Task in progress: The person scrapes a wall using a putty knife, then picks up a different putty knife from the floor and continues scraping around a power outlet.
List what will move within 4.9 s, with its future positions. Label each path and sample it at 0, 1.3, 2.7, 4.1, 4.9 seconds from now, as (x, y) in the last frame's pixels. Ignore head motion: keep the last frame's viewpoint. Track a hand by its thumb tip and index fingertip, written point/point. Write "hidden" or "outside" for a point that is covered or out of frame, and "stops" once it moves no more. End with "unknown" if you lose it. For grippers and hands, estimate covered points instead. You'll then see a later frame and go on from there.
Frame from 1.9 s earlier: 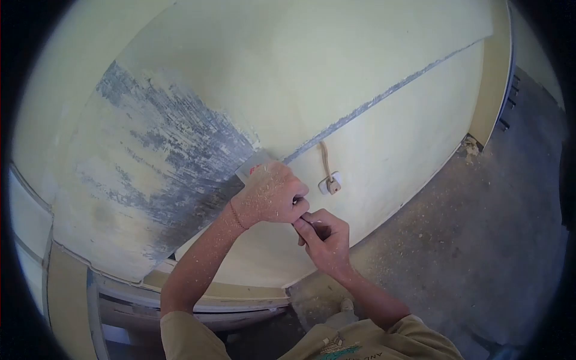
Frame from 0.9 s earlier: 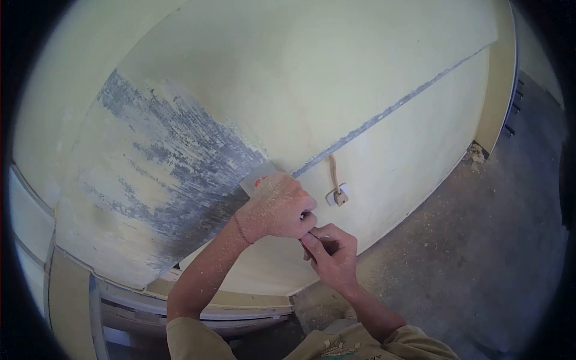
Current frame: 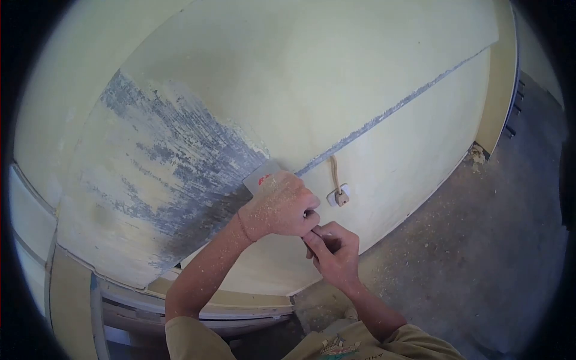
putty knife with dark red handle: (290, 206) (290, 204) (291, 206) (394, 311) (316, 248)
left hand: (308, 215)/(296, 211) (309, 221)/(299, 218) (308, 214)/(302, 208) (314, 312)/(319, 313) (306, 272)/(314, 275)
right hand: (308, 234)/(308, 238) (310, 232)/(313, 240) (313, 227)/(313, 235) (387, 302)/(393, 302) (333, 273)/(332, 265)

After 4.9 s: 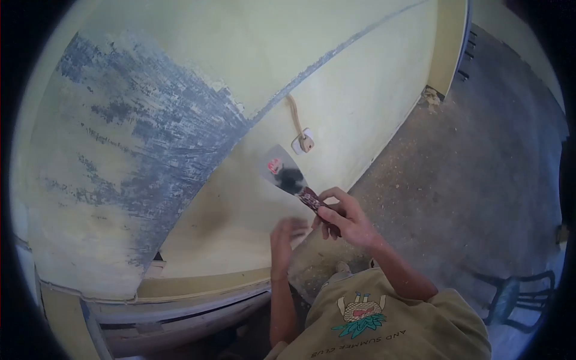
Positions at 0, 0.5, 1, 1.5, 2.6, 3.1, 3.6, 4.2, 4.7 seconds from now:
putty knife with dark red handle: (297, 187) (284, 152) (275, 156) (277, 153) (280, 157) (278, 158) (273, 158) (276, 154) (271, 151)
left hand: (291, 222)/(300, 223) (302, 135)/(294, 136) (299, 151)/(285, 158) (297, 148)/(287, 153) (293, 153)/(283, 156) (288, 153)/(278, 155) (284, 153)/(276, 155) (288, 152)/(279, 153) (286, 148)/(277, 150)
right hand: (322, 209)/(318, 203) (303, 176)/(299, 170) (299, 176)/(296, 175) (303, 174)/(300, 169) (300, 176)/(297, 173) (295, 176)/(293, 175) (292, 176)/(290, 174) (297, 174)/(293, 173) (296, 172)/(294, 173)

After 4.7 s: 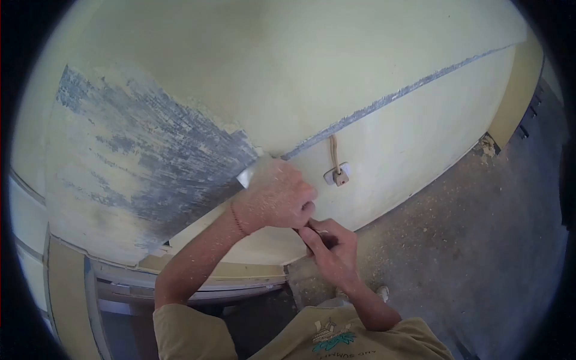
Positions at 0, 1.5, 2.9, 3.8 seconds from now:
right hand: (304, 233)/(303, 231) (298, 232)/(298, 227) (296, 227)/(302, 234) (293, 227)/(297, 232)

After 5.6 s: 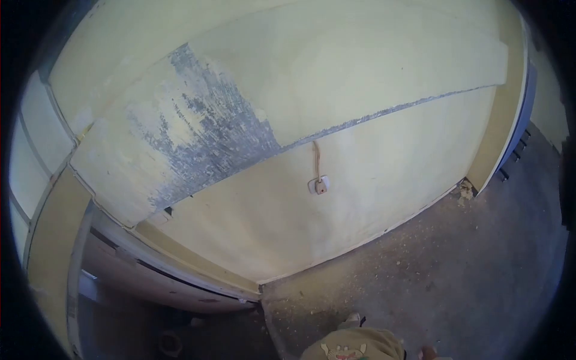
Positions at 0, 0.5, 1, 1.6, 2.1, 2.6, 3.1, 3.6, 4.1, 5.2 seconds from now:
putty knife with dark red handle: hidden (424, 339) (346, 277) (287, 163) (273, 163) (273, 155) (267, 155) (266, 151) (267, 151) (257, 135)
left hand: (295, 350)/(299, 354) (307, 358)/(306, 359) (322, 305)/(323, 303) (313, 168)/(301, 168) (284, 165)/(275, 163) (284, 162)/(275, 159) (282, 162)/(273, 158) (280, 160)/(271, 157) (280, 161)/(271, 157) (278, 149)/(267, 145)
right hand: (416, 350)/(419, 352) (417, 339)/(425, 340) (359, 295)/(360, 288) (300, 188)/(300, 183) (281, 179)/(282, 183) (279, 177)/(280, 182) (277, 175)/(277, 180) (276, 174)/(276, 178) (276, 173)/(277, 179) (273, 162)/(272, 169)

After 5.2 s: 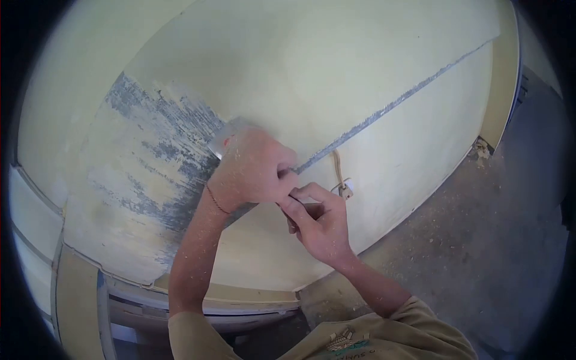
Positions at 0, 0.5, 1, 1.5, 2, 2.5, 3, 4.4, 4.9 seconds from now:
putty knife with dark red handle: (259, 172) (277, 182) (294, 196) (443, 332) (453, 321) (463, 309) (459, 280) (313, 206) (310, 208)
left hand: (294, 184)/(277, 182) (300, 186)/(288, 182) (314, 196)/(306, 195) (317, 358)/(321, 359) (338, 315)/(341, 313) (346, 324)/(350, 324) (343, 338)/(346, 337) (301, 187)/(316, 197) (298, 185)/(313, 202)
right hand: (291, 207)/(293, 214) (299, 210)/(300, 214) (321, 227)/(319, 225) (439, 335)/(439, 340) (440, 334)/(438, 339) (460, 313)/(461, 316) (460, 286)/(460, 287) (334, 224)/(329, 221) (328, 227)/(325, 223)

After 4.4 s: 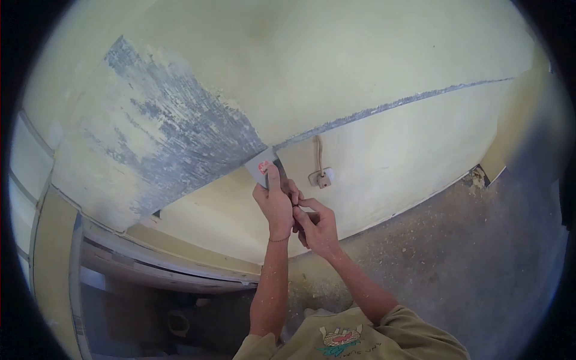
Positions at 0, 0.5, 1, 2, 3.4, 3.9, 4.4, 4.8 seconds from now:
putty knife with dark red handle: (280, 186) (276, 188) (277, 189) (292, 221) (275, 188) (271, 184) (261, 179) (272, 187)
left hand: (271, 165)/(284, 178) (268, 163)/(280, 183) (267, 160)/(280, 180) (276, 196)/(292, 208) (292, 193)/(284, 191) (291, 189)/(282, 188) (279, 183)/(274, 180) (288, 191)/(281, 189)
right hand: (296, 209)/(293, 204) (291, 211)/(290, 206) (290, 210)/(289, 205) (302, 241)/(305, 228) (286, 214)/(284, 212) (284, 211)/(282, 210) (273, 209)/(272, 207) (281, 221)/(284, 210)

